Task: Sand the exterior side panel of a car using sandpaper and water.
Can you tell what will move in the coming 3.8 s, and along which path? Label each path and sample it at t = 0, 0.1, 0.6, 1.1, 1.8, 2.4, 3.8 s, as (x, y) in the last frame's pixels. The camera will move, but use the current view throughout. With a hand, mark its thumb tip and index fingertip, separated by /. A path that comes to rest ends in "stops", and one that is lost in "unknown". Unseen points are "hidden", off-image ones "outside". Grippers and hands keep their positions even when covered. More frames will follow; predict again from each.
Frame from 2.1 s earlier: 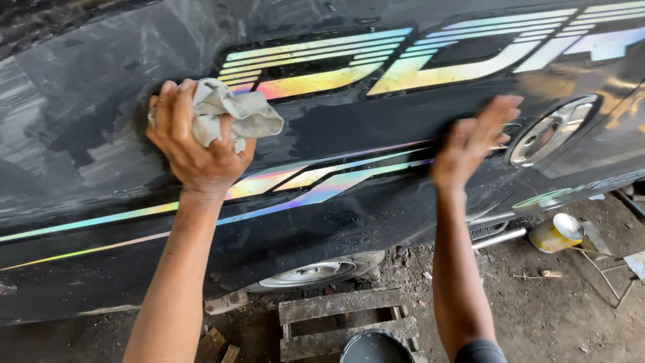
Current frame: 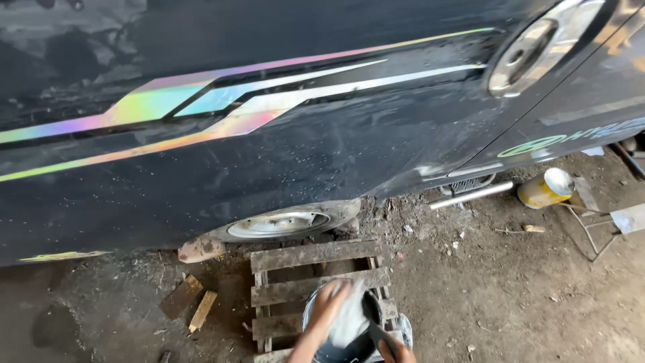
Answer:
light grey cloth rag: (348, 315) (325, 351) (293, 349) (262, 348) (35, 71) (33, 100) (41, 107)
dark folded sandpaper: (381, 338) (372, 350) (330, 333) (341, 327) (391, 151) (391, 149) (396, 159)
left hand: (347, 286)/(344, 281) (327, 337)/(326, 328) unknown
right hand: (383, 341)/(387, 331) (370, 354)/(369, 339) (327, 339)/(321, 331) (333, 332)/(347, 322) (409, 126)/(453, 116) (421, 126)/(457, 129) (415, 143)/(441, 150)

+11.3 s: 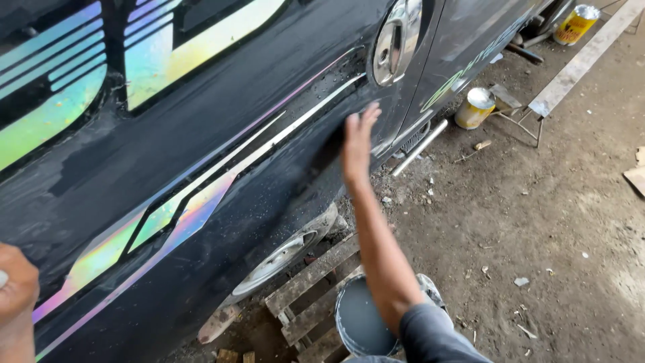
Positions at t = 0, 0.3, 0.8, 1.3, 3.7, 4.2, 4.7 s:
light grey cloth rag: (3, 279) outside outside outside (96, 334) (444, 302) (495, 273)
dark folded sandpaper: (358, 123) (350, 112) (318, 151) (356, 111) (390, 157) (447, 231) (475, 256)
left hand: (4, 264)/(18, 277) outside/(3, 262) (4, 252)/outside (12, 243)/outside (126, 351)/(104, 361) (433, 294)/(425, 289) (473, 269)/(467, 261)
right hand: (346, 122)/(372, 109) (341, 114)/(369, 98) (321, 136)/(347, 109) (336, 118)/(361, 94) (402, 151)/(395, 150) (453, 220)/(446, 214) (486, 258)/(467, 253)

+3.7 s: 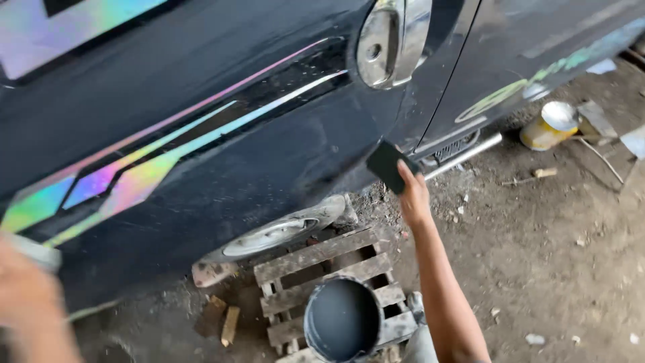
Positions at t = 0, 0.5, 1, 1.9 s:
light grey cloth rag: (32, 252) (401, 338) (471, 330) (561, 220)
dark folded sandpaper: (390, 166) (434, 265) (451, 303) (441, 256)
left hand: (54, 276)/(32, 278) (388, 326)/(388, 316) (443, 317)/(446, 304) (461, 253)/(449, 253)
right hand: (402, 163)/(400, 160) (445, 256)/(442, 246) (457, 311)/(440, 298) (570, 236)/(537, 216)

